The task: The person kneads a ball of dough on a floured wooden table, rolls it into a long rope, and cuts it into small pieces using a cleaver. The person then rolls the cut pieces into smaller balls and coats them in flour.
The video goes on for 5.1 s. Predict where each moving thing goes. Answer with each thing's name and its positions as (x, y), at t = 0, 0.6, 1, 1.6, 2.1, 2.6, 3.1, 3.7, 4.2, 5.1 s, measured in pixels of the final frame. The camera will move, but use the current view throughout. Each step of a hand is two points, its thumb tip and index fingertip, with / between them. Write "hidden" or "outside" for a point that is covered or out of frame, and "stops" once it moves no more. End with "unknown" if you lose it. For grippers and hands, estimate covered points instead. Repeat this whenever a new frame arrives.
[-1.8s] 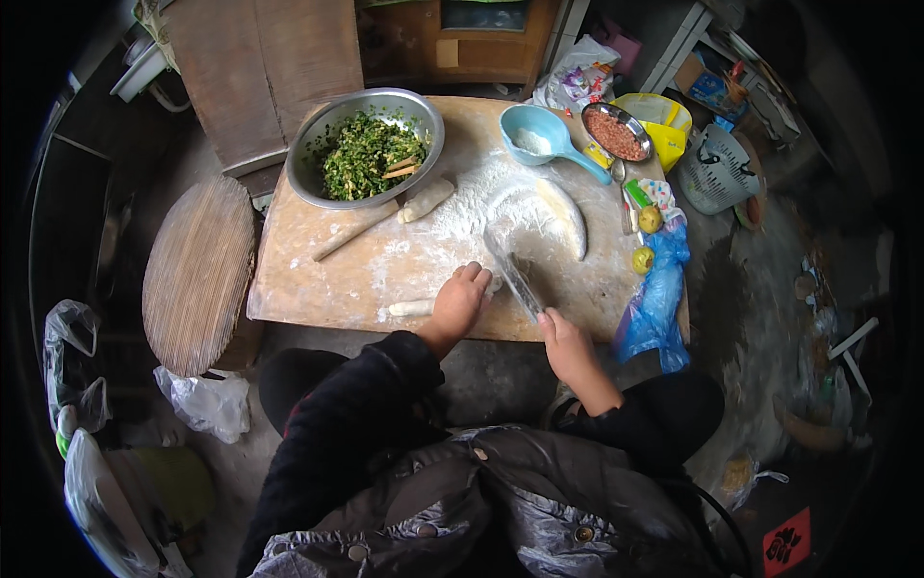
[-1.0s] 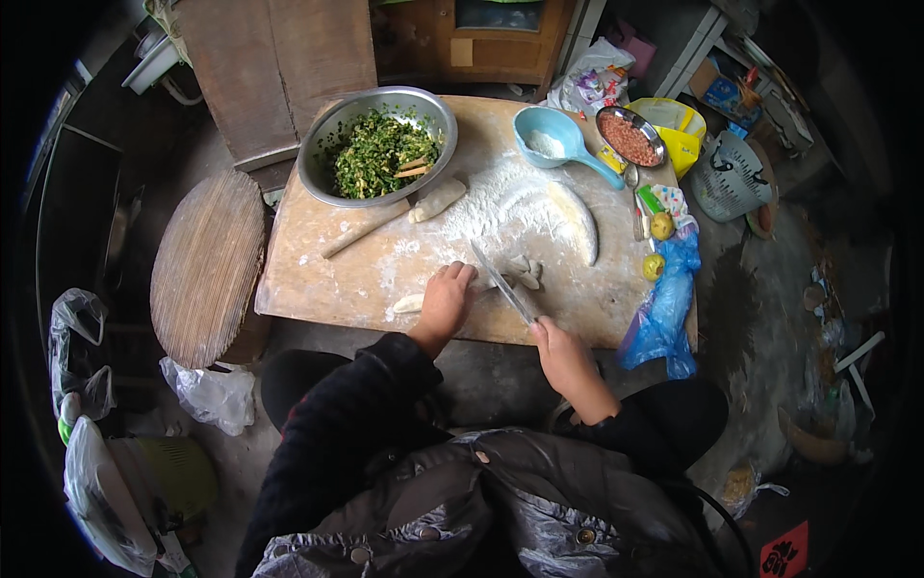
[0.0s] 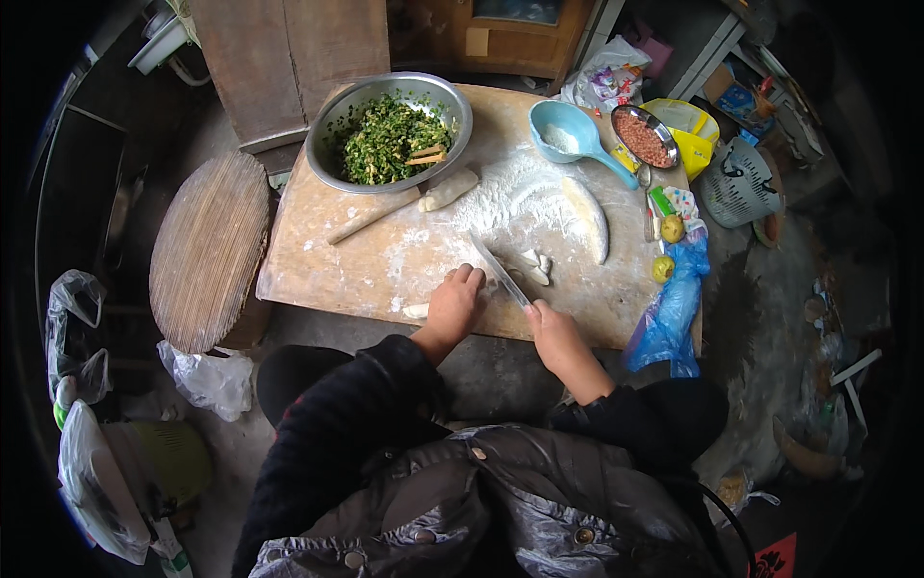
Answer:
steel cleaver: (502, 275) (488, 283) (515, 272) (508, 273) (521, 287) (518, 268) (493, 271) (496, 290) (489, 278) (476, 304)
thin dough rope: (439, 305) (436, 306) (447, 289) (452, 290) (456, 285) (459, 281) hidden hidden (454, 289) (454, 293)
left hand: (481, 297)/(479, 282) (482, 298)/(480, 278) (481, 282)/(480, 267) (470, 288)/(465, 276) (495, 292)/(496, 275) (472, 280)/(472, 264) (475, 283)/(478, 271) (485, 303)/(481, 282) (462, 291)/(459, 277) (463, 315)/(453, 292)
right hand: (528, 306)/(534, 316) (515, 318)/(523, 324) (542, 315)/(544, 320) (534, 302)/(537, 311) (549, 326)/(556, 332) (544, 306)/(545, 310) (521, 306)/(528, 316) (522, 321)/(529, 332) (527, 316)/(533, 325) (510, 330)/(521, 340)

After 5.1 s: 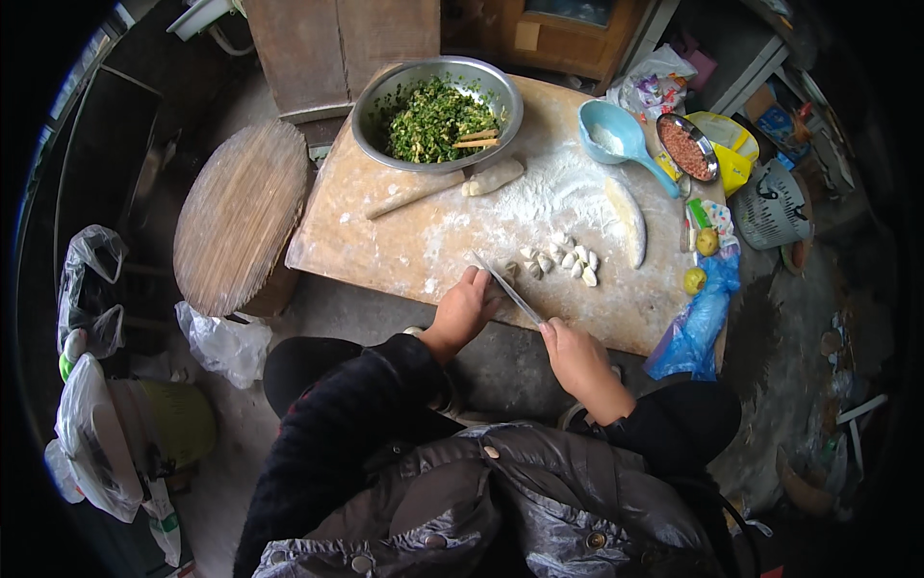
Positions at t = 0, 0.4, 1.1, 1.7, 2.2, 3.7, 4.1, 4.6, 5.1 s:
steel cleaver: (511, 293) (516, 271) (494, 268) (653, 267) (650, 252) (678, 251) (673, 272) (661, 275) (652, 278)
thick dough log: (494, 176) (494, 176) (494, 176) (494, 176) (494, 176) (540, 292) (561, 244) (555, 278) (548, 301)
batch of small dough pieces: (559, 260) (559, 260) (559, 260) (589, 243) (563, 215) (529, 194) stops
left hand: (495, 304)/(488, 280) (492, 294)/(486, 272) (483, 281)/(474, 265) (597, 310)/(617, 275) (565, 299)/(580, 259) (565, 340)/(574, 292) (586, 247)/(579, 210) (580, 283)/(581, 247) (567, 334)/(562, 286)
right hand: (543, 324)/(551, 335) (546, 303)/(547, 314) (525, 295)/(527, 305) (659, 315)/(643, 331) (648, 310)/(632, 326) (658, 289)/(663, 288) (661, 305)/(661, 308) (638, 310)/(638, 318) (633, 323)/(660, 308)

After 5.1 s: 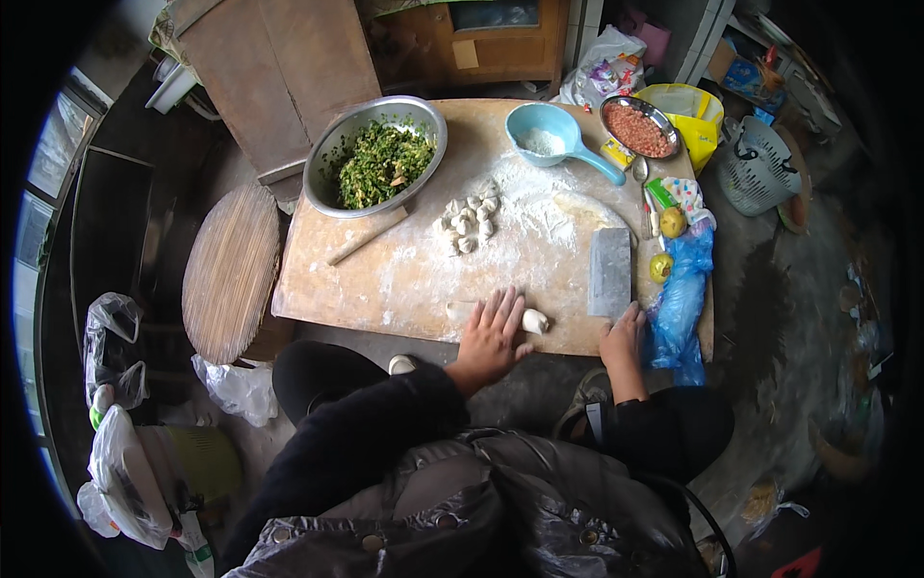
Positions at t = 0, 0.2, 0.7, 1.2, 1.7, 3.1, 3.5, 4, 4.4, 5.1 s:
thick dough log: (500, 316) (494, 322) (504, 294) (490, 288) (491, 321) (483, 294) (484, 285) (476, 307) (487, 278) (486, 270)
left hand: (530, 346)/(518, 298) (513, 354)/(512, 314) (516, 281)/(510, 246) (481, 283)/(472, 251) (475, 346)/(468, 304) (511, 299)/(511, 260) (495, 268)/(483, 231) (523, 336)/(521, 294) (556, 264)/(543, 229) (560, 250)/(538, 214)
right hand: (609, 323)/(637, 302) (609, 321)/(641, 299) (502, 288)/(515, 258) (500, 264)/(528, 232) (525, 364)/(532, 314) (508, 304)/(522, 259) (516, 273)/(534, 230) (564, 305)/(577, 270) (614, 327)/(637, 305) (611, 324)/(618, 316)

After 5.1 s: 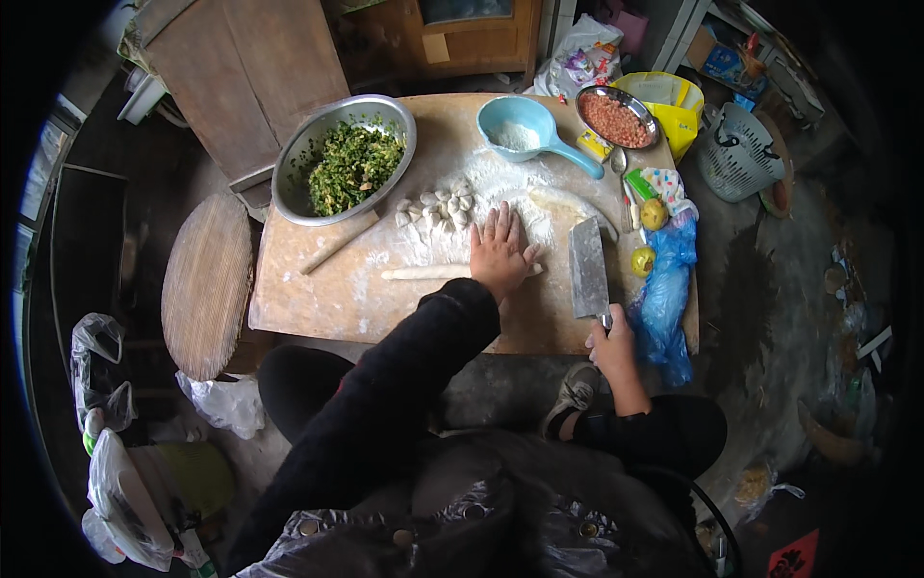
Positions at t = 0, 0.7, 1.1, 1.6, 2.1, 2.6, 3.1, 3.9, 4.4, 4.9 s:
steel cleaver: (589, 270) (586, 263) (568, 270) (539, 278) (539, 283) (523, 267) (531, 296) (504, 279) (501, 286) (496, 279)
thick dough log: (462, 272) (469, 277) (461, 287) (439, 293) (429, 289) (432, 289) (427, 297) (407, 296) (402, 314) (396, 306)
left hand: (538, 246)/(514, 211) (550, 313)/(548, 265) (488, 290)/(495, 255) (501, 273)/(508, 256) (502, 274)/(508, 261) (502, 274)/(504, 260) (507, 290)/(511, 274) (488, 274)/(488, 264) (485, 291)/(483, 279) (470, 288)/(469, 274)
right hand: (593, 320)/(600, 312) (588, 317)/(601, 301) (575, 318)/(587, 303) (562, 317)/(564, 313) (567, 319)/(568, 322) (546, 300)/(550, 307) (556, 332)/(561, 341) (532, 312)/(539, 321) (534, 328)/(540, 337) (522, 312)/(528, 321)

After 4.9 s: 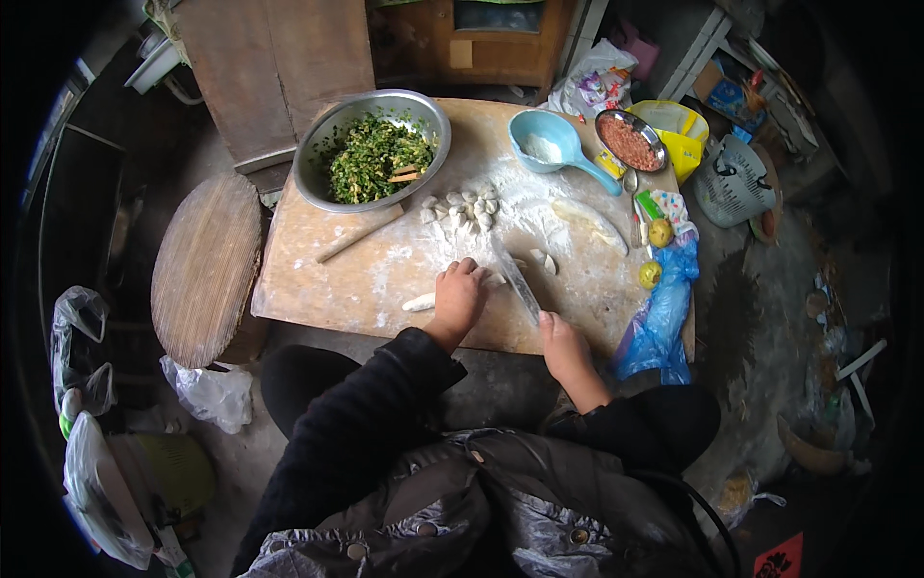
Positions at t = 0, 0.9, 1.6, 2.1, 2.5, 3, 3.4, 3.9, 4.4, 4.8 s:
steel cleaver: (517, 282) (496, 298) (482, 292) (486, 279) (550, 254) (555, 255) (545, 259) (486, 289) (469, 308) (467, 292)
thick dough log: (448, 295) (421, 316) (419, 312) (419, 310) (453, 295) (453, 295) (453, 295) (426, 305) (422, 303) (419, 302)
left hand: (487, 290)/(486, 276) (476, 302)/(474, 291) (457, 295)/(454, 285) (458, 284)/(455, 275) (476, 242)/(476, 245) (471, 242)/(466, 239) (485, 369)/(479, 364) (447, 296)/(442, 287) (458, 321)/(455, 302) (441, 297)/(440, 292)
right hand: (541, 314)/(543, 324) (529, 333)/(534, 341) (517, 326)/(523, 334) (517, 312)/(517, 318) (578, 307)/(566, 317) (583, 307)/(571, 323) (571, 311)/(560, 326) (520, 329)/(521, 334) (501, 340)/(509, 352) (497, 322)/(499, 328)

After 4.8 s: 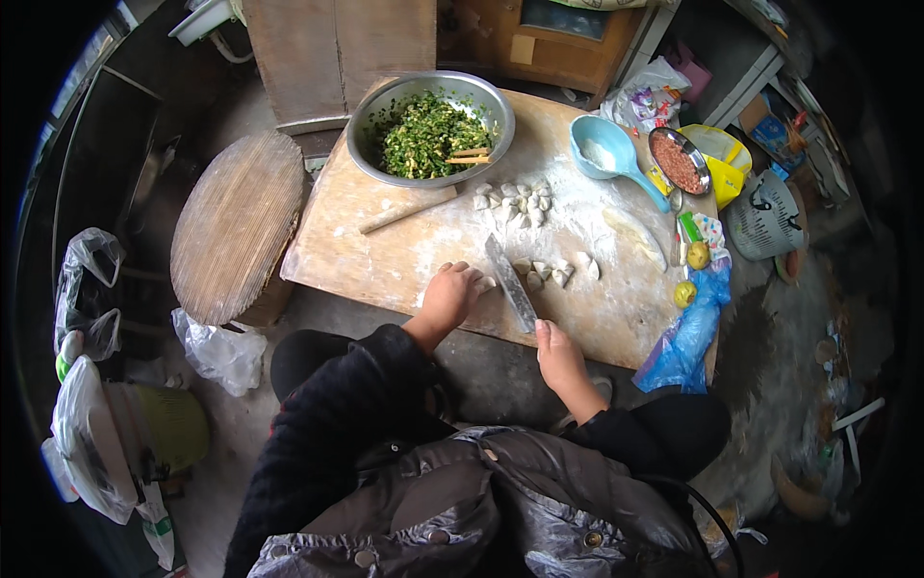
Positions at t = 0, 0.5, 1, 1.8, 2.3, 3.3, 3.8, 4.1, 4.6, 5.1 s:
steel cleaver: (511, 285) (494, 295) (495, 278) (494, 282) (470, 299) (580, 258) (591, 252) (619, 287) (618, 300) (617, 319)
thick dough log: (478, 286) (459, 291) (463, 291) (452, 293) hidden hidden hidden hidden hidden hidden
batch of small dough pieces: (556, 272) (556, 272) (556, 272) (556, 272) (556, 272) (559, 250) (559, 242) (549, 248) stops
left hand: (481, 286)/(481, 281) (469, 302)/(467, 286) (468, 302)/(458, 293) (462, 300)/(455, 287) (462, 301)/(453, 286) (550, 269)/(560, 234) (541, 255)/(545, 228) (500, 248)/(499, 234) (530, 271)/(529, 258) (547, 277)/(539, 256)
right hand: (538, 318)/(536, 325) (525, 328)/(534, 340) (527, 313)/(526, 323) (524, 322)/(527, 331) (500, 327)/(511, 337) (579, 305)/(591, 299) (594, 298)/(606, 288) (632, 333)/(630, 334) (638, 350)/(649, 332) (636, 357)/(648, 340)

